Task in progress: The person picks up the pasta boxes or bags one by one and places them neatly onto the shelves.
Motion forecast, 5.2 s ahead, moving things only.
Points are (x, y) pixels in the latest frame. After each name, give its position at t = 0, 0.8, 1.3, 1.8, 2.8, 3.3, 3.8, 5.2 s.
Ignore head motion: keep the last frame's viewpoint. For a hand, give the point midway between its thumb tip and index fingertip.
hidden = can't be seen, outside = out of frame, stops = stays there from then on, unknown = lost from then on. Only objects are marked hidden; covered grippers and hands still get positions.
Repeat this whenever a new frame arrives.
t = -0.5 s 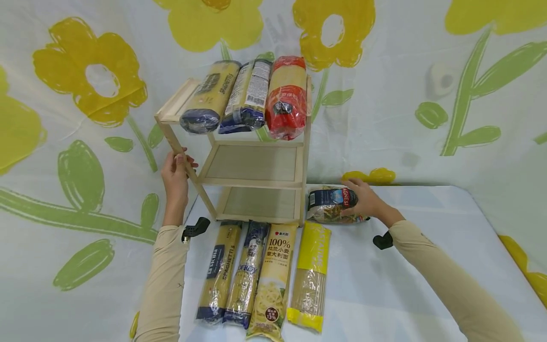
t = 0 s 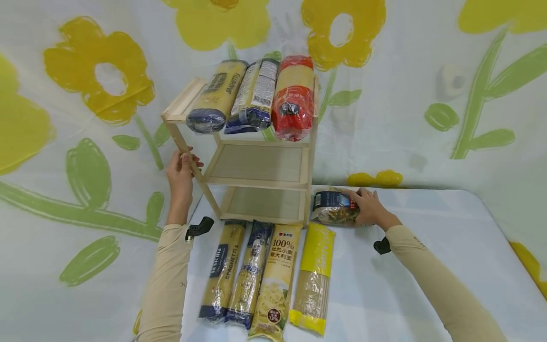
dark blue Agnesi bag of short pasta: (340, 207) (344, 210) (348, 217) (356, 224) (356, 244) (337, 245) (315, 241) (271, 157)
right hand: (347, 209) (352, 212) (359, 219) (367, 225) (369, 246) (349, 247) (328, 242) (268, 154)

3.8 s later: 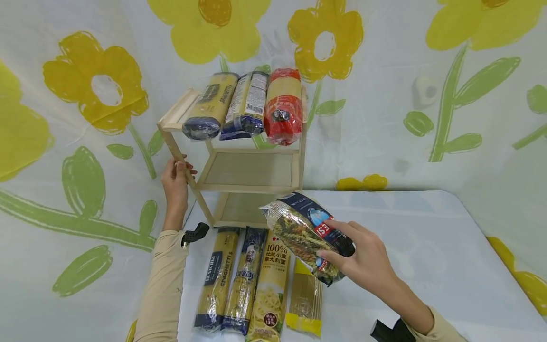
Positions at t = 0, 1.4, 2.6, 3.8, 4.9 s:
dark blue Agnesi bag of short pasta: (308, 237) (264, 162) (276, 166) (277, 169) (277, 170)
right hand: (320, 239) (260, 159) (260, 164) (274, 186) (305, 251)

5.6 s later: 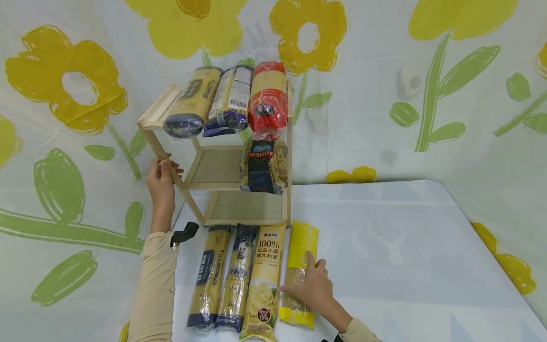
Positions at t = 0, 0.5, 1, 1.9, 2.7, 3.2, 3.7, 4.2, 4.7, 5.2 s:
bright yellow and clear spaghetti pack: (300, 275) (302, 274) (305, 278) (261, 267) (223, 240) (217, 193) (214, 175) (218, 172) stops
right hand: (292, 269) (296, 273) (298, 278) (256, 267) (216, 236) (210, 193) (209, 170) stops

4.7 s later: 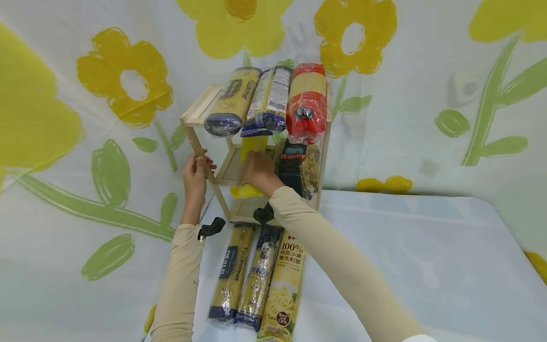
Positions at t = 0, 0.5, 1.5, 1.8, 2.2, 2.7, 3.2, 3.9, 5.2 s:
spaghetti pack with navy label and ends: (232, 274) (232, 274) (232, 274) (232, 274) (232, 274) (232, 274) (236, 272) (234, 270) (238, 229)
left hand: (201, 152) (203, 153) (204, 190) (208, 212) (218, 238) (232, 273) (234, 286) (226, 279) (231, 226)
right hand: (243, 169) (245, 169) (323, 148) (319, 155) stops

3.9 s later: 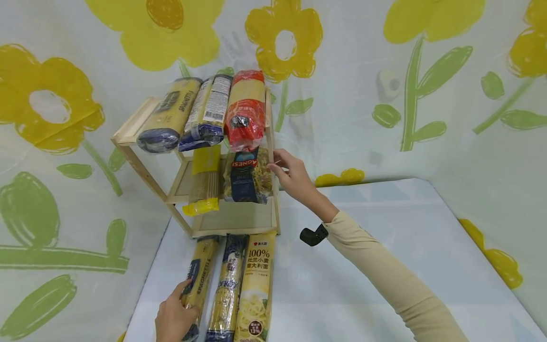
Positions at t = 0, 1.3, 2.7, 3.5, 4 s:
spaghetti pack with navy label and ends: (197, 286) (197, 243) (206, 222) stops
left hand: (189, 297) (189, 242) (199, 223) (196, 235) (204, 259)

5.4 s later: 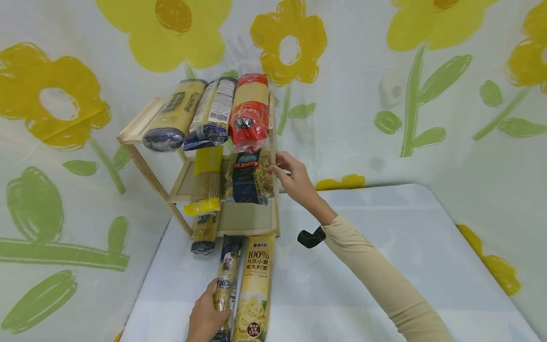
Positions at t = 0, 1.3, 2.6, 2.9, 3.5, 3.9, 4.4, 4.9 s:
blue spaghetti pack with chef portrait: (225, 289) (221, 256) (227, 228) (228, 225) stops
left hand: (220, 297) (216, 262) (224, 222) (224, 221) (227, 216) (229, 218) (226, 225) (225, 231)

